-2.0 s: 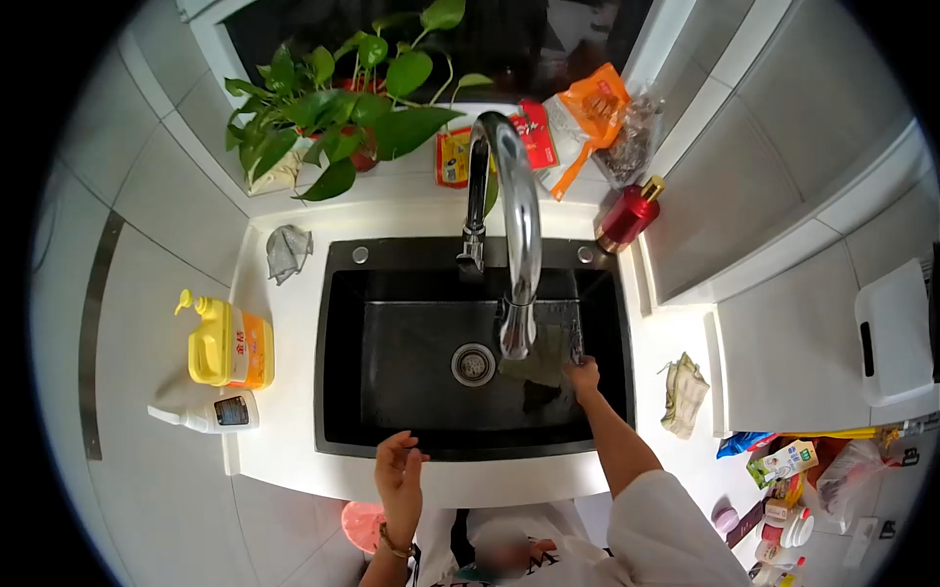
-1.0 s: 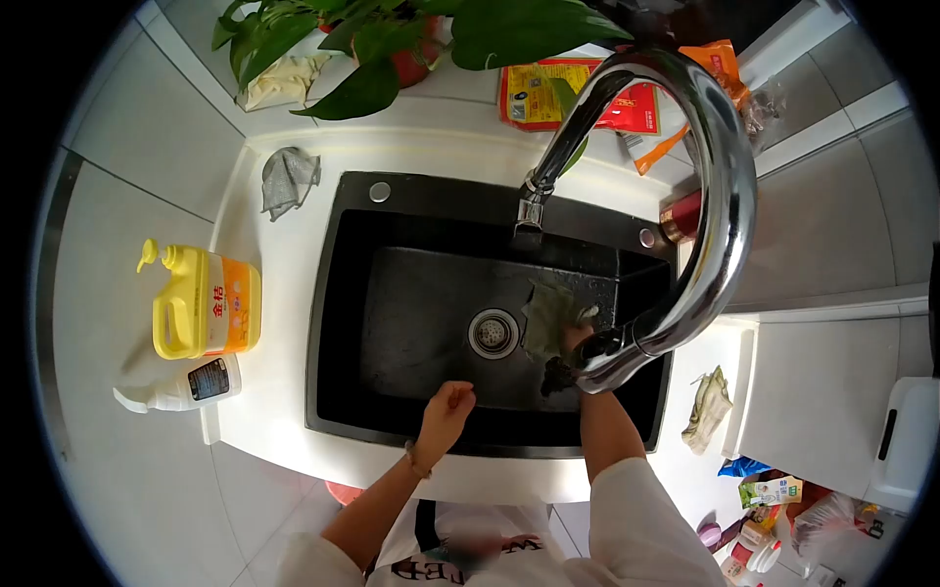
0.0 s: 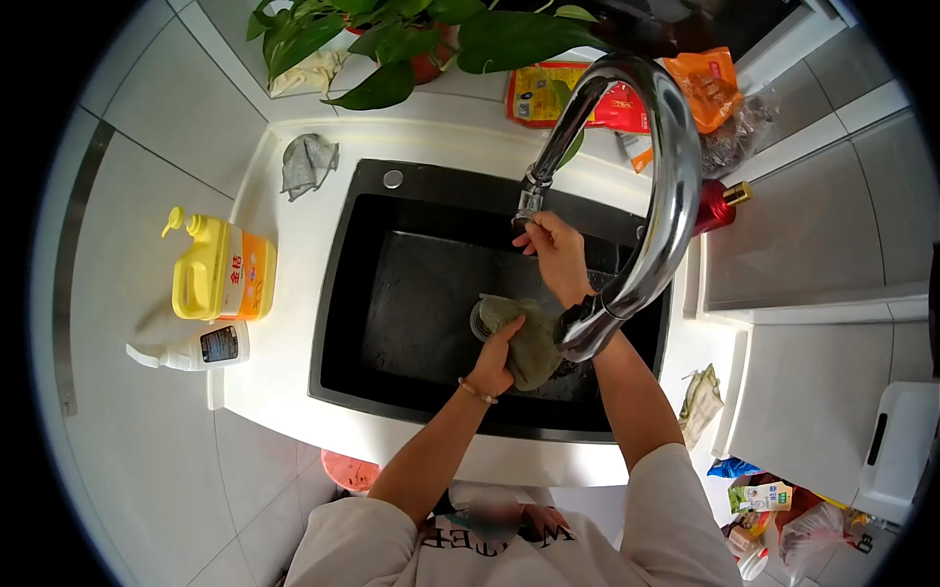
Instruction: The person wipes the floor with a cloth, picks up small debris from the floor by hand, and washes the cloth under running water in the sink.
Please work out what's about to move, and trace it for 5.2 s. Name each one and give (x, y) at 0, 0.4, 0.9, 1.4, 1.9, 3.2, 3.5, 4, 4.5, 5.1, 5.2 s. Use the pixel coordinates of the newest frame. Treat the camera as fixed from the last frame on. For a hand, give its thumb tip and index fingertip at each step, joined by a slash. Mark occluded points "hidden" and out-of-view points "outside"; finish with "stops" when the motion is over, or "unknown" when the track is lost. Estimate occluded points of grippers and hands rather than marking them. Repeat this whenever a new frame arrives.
olive green cloth: (526, 342) (534, 343) (530, 345) (527, 352) (531, 348) (519, 346) (512, 329) (522, 342) (504, 333) (538, 362) (537, 364)
left hand: (522, 316)/(533, 315) (529, 318)/(541, 316) (520, 317)/(538, 316) (529, 331)/(542, 324) (531, 331)/(535, 316) (511, 314)/(531, 330) (518, 310)/(534, 330) (515, 323)/(527, 326) (511, 333)/(529, 323) (564, 383)/(564, 369) (563, 387)/(563, 370)
right hand: (530, 224)/(521, 221) (529, 236)/(517, 224) (554, 338)/(554, 321) (529, 322)/(541, 312) (568, 315)/(562, 309) (528, 337)/(527, 345) (527, 329)/(533, 336) (530, 343)/(536, 346) (505, 347)/(528, 328) (536, 327)/(522, 325) (536, 323)/(522, 324)

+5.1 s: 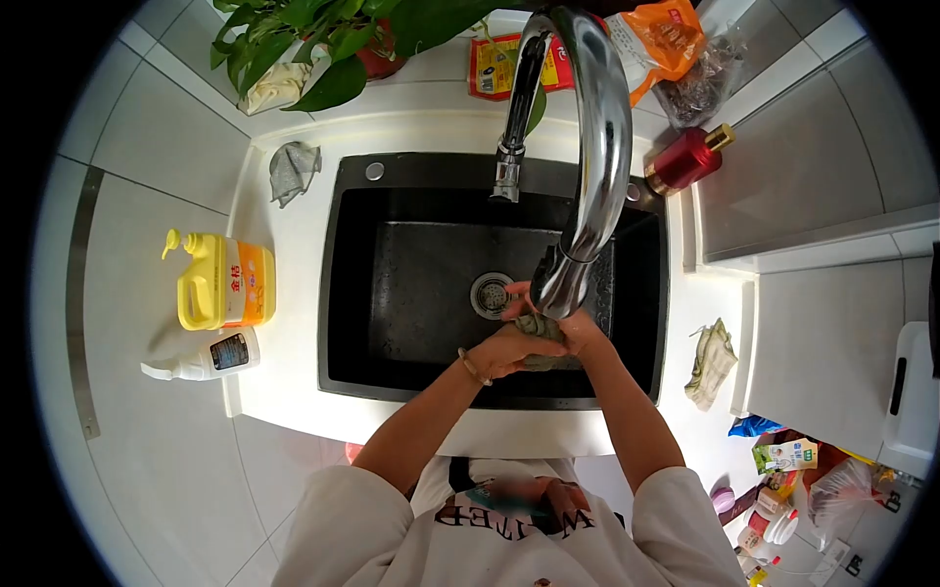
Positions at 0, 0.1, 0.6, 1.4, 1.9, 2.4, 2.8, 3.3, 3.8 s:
olive green cloth: (539, 332) (538, 334) (528, 314) (543, 323) (526, 310) (502, 312) (502, 316) (528, 344) (522, 331)
left hand: (561, 348)/(562, 334) (561, 352)/(561, 335) (546, 335)/(536, 322) (563, 341)/(556, 339) (546, 328)/(532, 311) (501, 294)/(519, 293) (509, 314)/(526, 299) (509, 301)/(520, 301) (504, 307)/(512, 304)
right hand: (527, 295)/(516, 294) (527, 290)/(514, 293) (521, 288)/(527, 278) (533, 280)/(529, 289) (531, 279)/(537, 276) (490, 321)/(501, 302) (498, 321)/(515, 298) (545, 314)/(526, 320) (526, 327)/(530, 312)

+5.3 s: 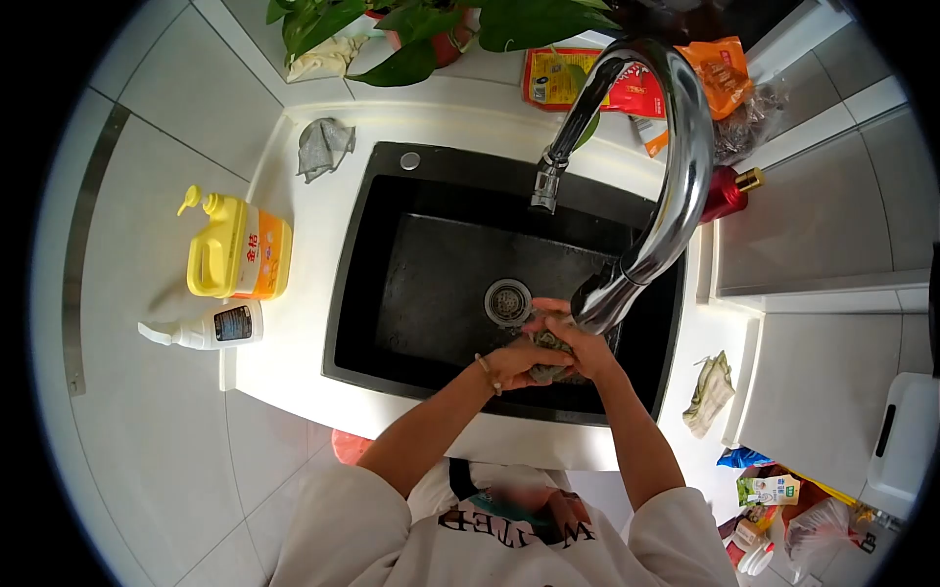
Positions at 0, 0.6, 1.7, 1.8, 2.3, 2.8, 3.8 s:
olive green cloth: (549, 352) (545, 326) (545, 325) (545, 326) (557, 308) (552, 332) (575, 355)
left hand: (570, 351)/(573, 340) (555, 361)/(546, 347) (565, 353)/(553, 345) (564, 348)/(553, 340) (578, 332)/(573, 325) (566, 341)/(571, 337) (600, 370)/(584, 358)
right hand: (548, 319)/(534, 308) (546, 305)/(542, 302) (545, 297)/(541, 295) (546, 297)/(543, 296) (552, 229)/(537, 221) (557, 255)/(542, 241) (562, 305)/(553, 300)

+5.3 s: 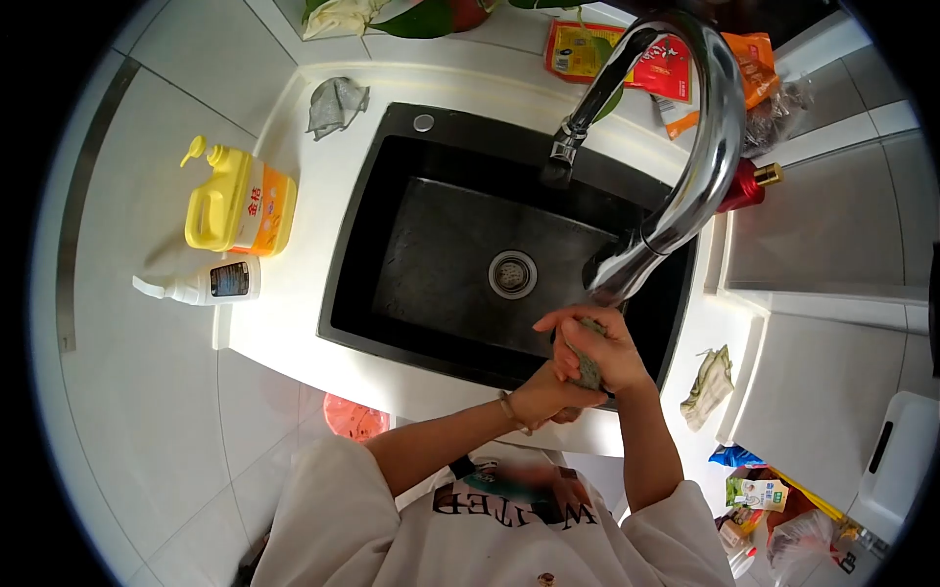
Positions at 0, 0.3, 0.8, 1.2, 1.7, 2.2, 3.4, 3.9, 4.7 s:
olive green cloth: (586, 360) (565, 338) (542, 314) (543, 318) (527, 315) (518, 306) (550, 332) (535, 334) (421, 364)
left hand: (599, 398)/(597, 386) (577, 377)/(571, 360) (543, 339)/(533, 329) (543, 344)/(527, 322) (539, 345)/(530, 315) (510, 306)/(511, 294) (510, 328)/(509, 309) (496, 322)/(496, 300) (382, 386)/(384, 365)
right hand: (563, 333)/(540, 327) (551, 303)/(533, 308) (547, 285)/(535, 288) (559, 289)/(552, 290) (549, 314)/(551, 311) (567, 322)/(570, 319) (572, 345)/(591, 330) (567, 346)/(578, 337) (480, 371)/(481, 363)

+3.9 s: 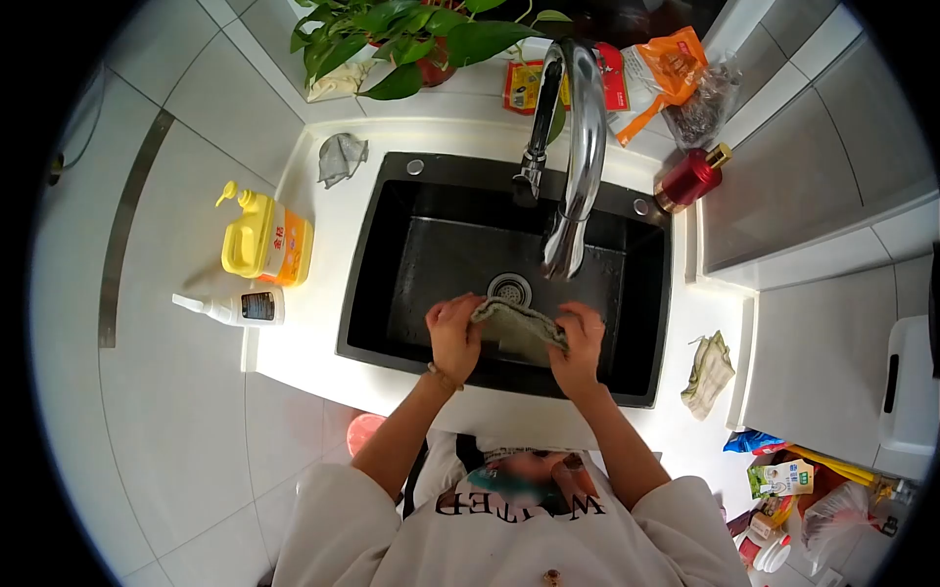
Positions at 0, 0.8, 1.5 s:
olive green cloth: (519, 329) (417, 353) (368, 376)
left hand: (483, 322)/(482, 303) (386, 376)/(387, 356) (388, 393)/(355, 367)
right hand: (549, 339)/(556, 327) (469, 359)/(466, 348) (499, 374)/(502, 350)

